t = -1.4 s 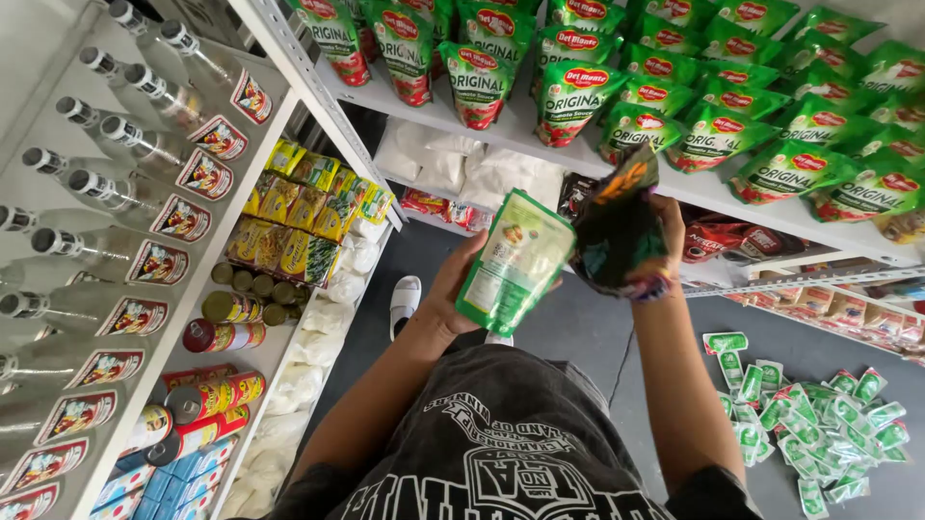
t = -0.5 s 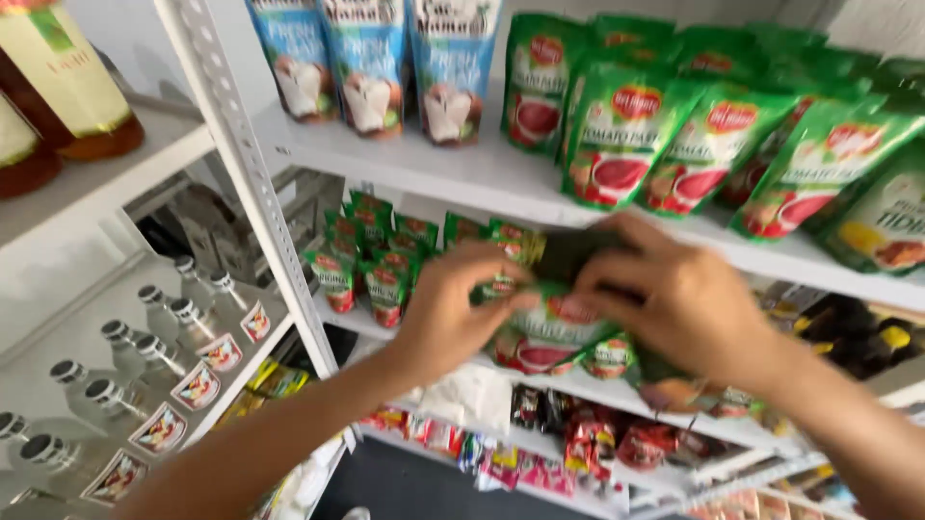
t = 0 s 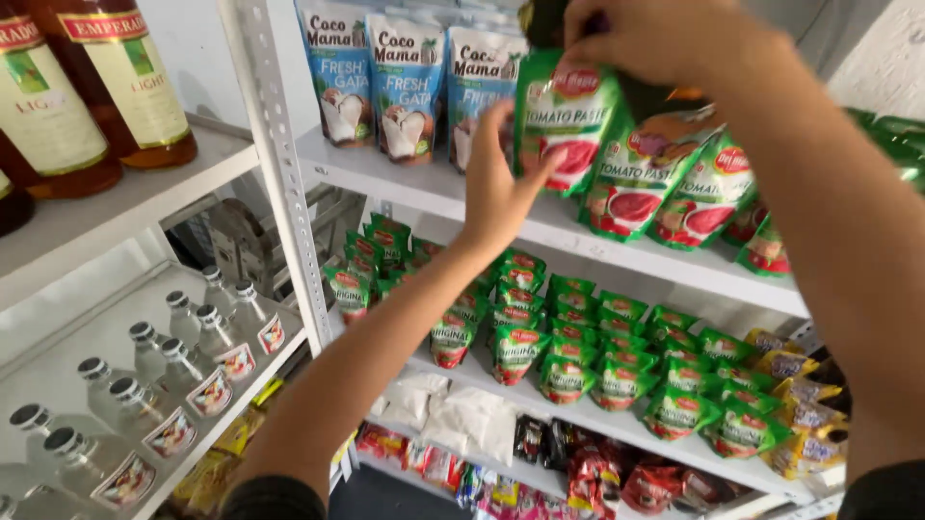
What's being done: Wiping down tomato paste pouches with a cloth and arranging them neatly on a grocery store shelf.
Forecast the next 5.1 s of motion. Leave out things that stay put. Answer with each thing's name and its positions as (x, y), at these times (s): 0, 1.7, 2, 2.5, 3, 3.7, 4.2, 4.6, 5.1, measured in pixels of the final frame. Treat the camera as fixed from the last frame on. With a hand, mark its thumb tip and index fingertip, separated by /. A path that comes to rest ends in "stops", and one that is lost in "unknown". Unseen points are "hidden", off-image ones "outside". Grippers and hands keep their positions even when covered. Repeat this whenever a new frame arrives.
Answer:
dark floral cloth: (636, 87) (722, 283) (585, 457) (486, 478) outside (507, 500) (462, 486) (474, 475) (448, 514)
green tomato paste pouch: (564, 123) (539, 176) hidden hidden hidden hidden hidden hidden hidden
green tomato paste pouch: hidden (616, 265) (534, 473) (506, 456) (480, 471) outside (505, 500) outside (491, 514)
left hand: (561, 155)/(518, 103) (575, 400)/(517, 263) outside/(528, 443) outside/(482, 475) (476, 477)/(485, 460) (458, 487)/(489, 490) (439, 485)/(480, 492) (434, 489)/(475, 494) (433, 488)/(464, 494)
right hand: (578, 58)/(573, 54) (671, 234)/(674, 221) (549, 421)/(551, 413) outside/(489, 453) (485, 504)/(494, 461) (500, 482)/(504, 448) (453, 503)/(453, 465) (465, 489)/(466, 454) outside/(426, 509)

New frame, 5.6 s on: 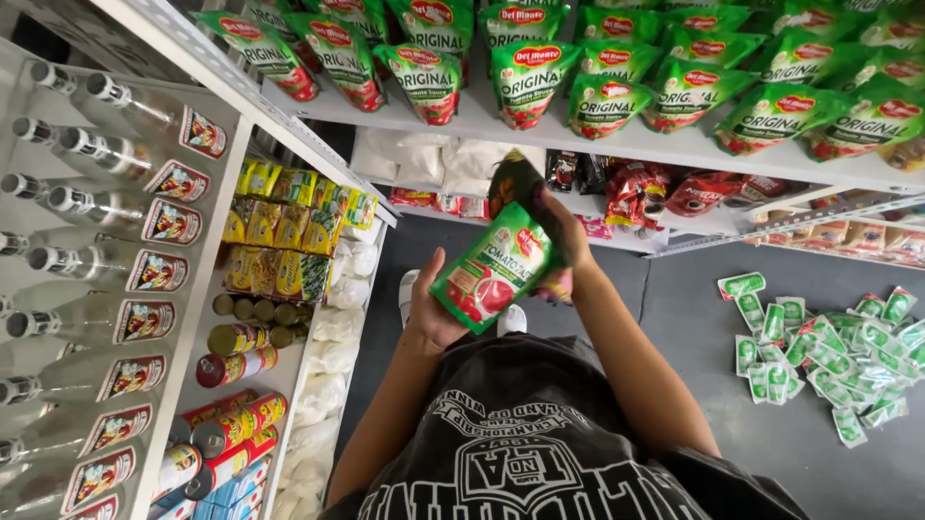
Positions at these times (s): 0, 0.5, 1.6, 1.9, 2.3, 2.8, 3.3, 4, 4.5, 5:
dark floral cloth: (523, 195) (526, 295) (504, 228) (480, 264) (491, 261) (489, 242) (534, 222) (571, 313) (700, 190) hidden
green tomato paste pouch: (493, 267) (529, 234) (491, 264) (471, 248) (479, 261) (468, 274) (496, 296) (511, 285) (476, 175) hidden
left hand: (437, 247)/(487, 255) (504, 244)/(506, 221) (495, 230)/(498, 195) (465, 221)/(482, 221) (488, 237)/(497, 220) (466, 250)/(493, 248) (479, 259)/(512, 288) (515, 276)/(491, 221) (455, 106)/(445, 82) unknown
right hand: (544, 198)/(523, 194) (559, 228)/(525, 227) (501, 206)/(512, 160) (476, 235)/(476, 189) (488, 222)/(495, 187) (490, 212)/(497, 177) (531, 202)/(538, 206) (530, 244)/(533, 259) (580, 157)/(597, 146) unknown

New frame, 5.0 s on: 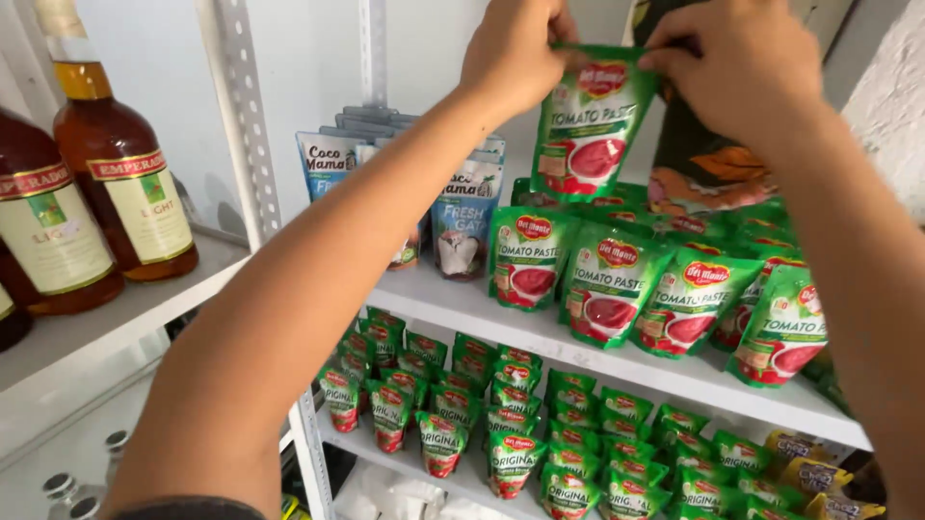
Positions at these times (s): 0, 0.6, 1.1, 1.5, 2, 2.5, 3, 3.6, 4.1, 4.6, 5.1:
dark floral cloth: (705, 144) (640, 183) (626, 194) (638, 166) (641, 138) (698, 230) outside outside outside outside outside
green tomato paste pouch: (590, 123) (538, 175) (535, 182) (529, 189) (529, 189) hidden hidden hidden hidden hidden hidden
green tomato paste pouch: hidden hidden hidden hidden (565, 143) (571, 206) outside outside outside outside outside
left hand: (573, 68)/(563, 59) (525, 150)/(515, 137) (512, 189)/(504, 181) (506, 185)/(506, 180) (526, 140)/(517, 88) (563, 272)/(585, 226) outside outside outside outside outside
right hand: (654, 65)/(658, 57) (578, 151)/(581, 143) (567, 166)/(570, 175) (566, 162)/(570, 156) (593, 87)/(600, 82) (640, 181)/(632, 168) outside/(516, 493) outside outside outside outside

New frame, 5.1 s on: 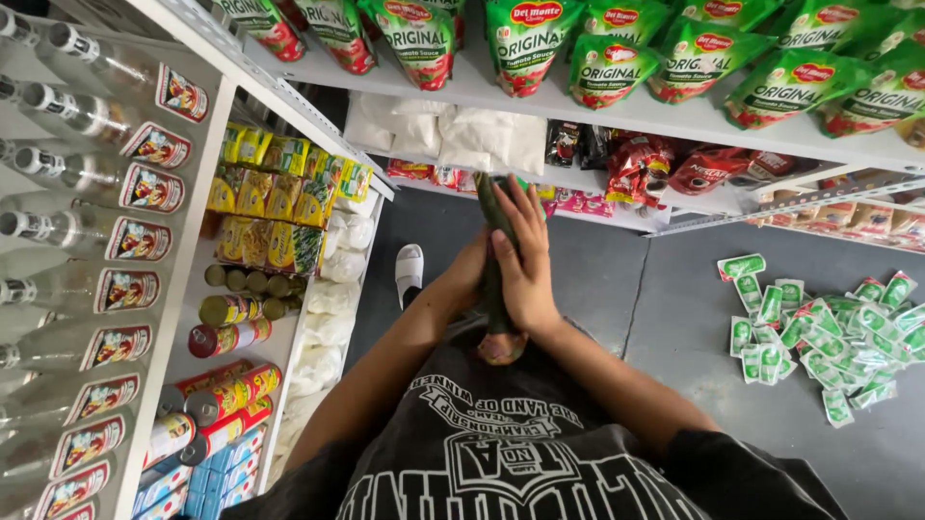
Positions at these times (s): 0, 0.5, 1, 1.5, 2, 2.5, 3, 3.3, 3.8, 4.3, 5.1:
dark floral cloth: (494, 274) (572, 221) (484, 244) (488, 216) (519, 189) (521, 300) (478, 247) (483, 250) (478, 245) (499, 231) (518, 221)
green tomato paste pouch: (513, 195) (510, 246) (499, 213) (461, 278) (486, 245) (526, 230) (495, 160) (487, 168) (499, 171) (487, 245) (502, 221)
left hand: (504, 208)/(530, 229) (489, 217)/(524, 229) (456, 201)/(492, 217) (447, 201)/(492, 214) (485, 238)/(506, 210) (508, 225)/(494, 177) (479, 177)/(490, 184) (466, 190)/(490, 199) (492, 198)/(497, 192) (501, 199)/(518, 198) (520, 214)/(521, 188)
right hand: (496, 232)/(491, 186) (573, 183)/(572, 163) (479, 282)/(450, 272) (476, 264)/(445, 241) (527, 205)/(514, 170) (551, 238)/(519, 236) (483, 223)/(483, 175) (481, 217)/(484, 171) (473, 224)/(493, 170) (517, 174)/(522, 153) (529, 195)/(542, 169)

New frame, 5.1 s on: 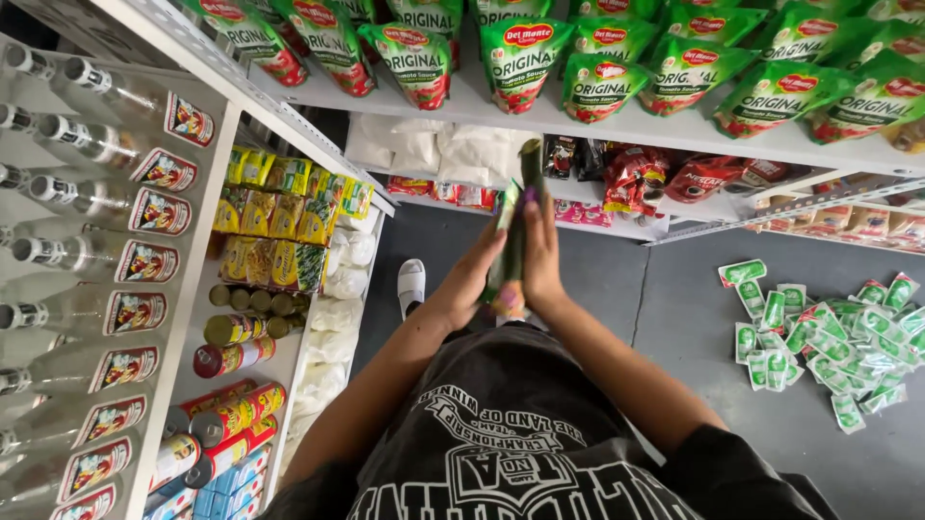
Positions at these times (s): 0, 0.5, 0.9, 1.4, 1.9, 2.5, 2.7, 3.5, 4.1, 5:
dark floral cloth: (520, 231) (526, 220) (515, 226) (556, 180) (578, 265) (603, 251) (654, 219) hidden hidden hidden
green tomato paste pouch: (503, 231) (509, 249) (513, 259) (518, 269) (511, 249) (529, 244) (530, 200) hidden hidden hidden
left hand: (519, 224)/(521, 199) (517, 210)/(519, 215) (517, 229)/(531, 215) (495, 317)/(507, 277) (523, 287)/(520, 220) (504, 210)/(506, 197) (493, 153)/(489, 165) unknown
right hand: (530, 205)/(542, 180) (527, 204)/(551, 181) (515, 214)/(531, 177) (560, 193)/(569, 178) (563, 231)/(551, 231) (567, 206)/(560, 207) (602, 176)/(590, 165) unknown

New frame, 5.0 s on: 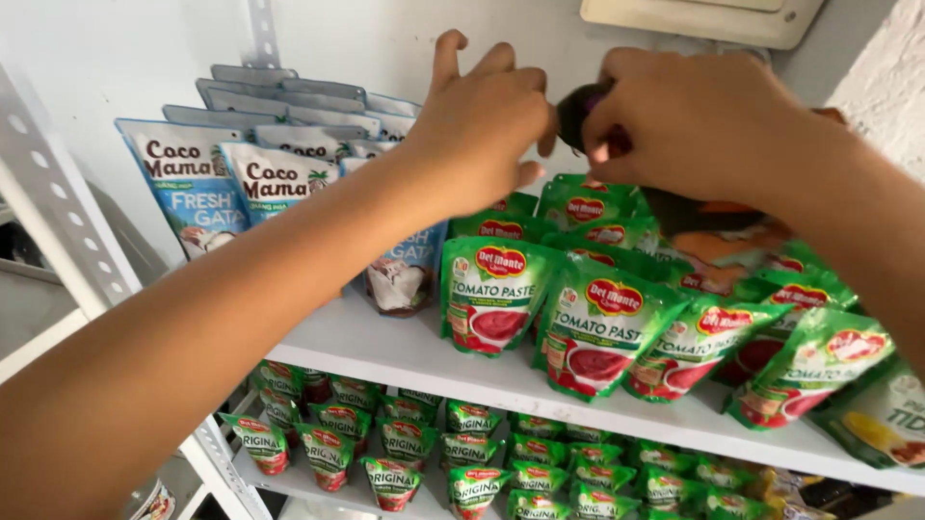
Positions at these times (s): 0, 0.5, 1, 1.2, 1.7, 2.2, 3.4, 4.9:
dark floral cloth: (701, 217) (753, 326) (849, 472) outside outside outside outside outside
green tomato paste pouch: (601, 329) (601, 329) (603, 362) outside outside outside outside outside
left hand: (526, 169)/(528, 157) (536, 245)/(549, 214) (571, 490)/(558, 346) outside outside outside outside outside
right hand: (602, 175)/(610, 157) (627, 248)/(648, 253) (672, 331)/(676, 332) outside/(596, 509) outside outside outside outside

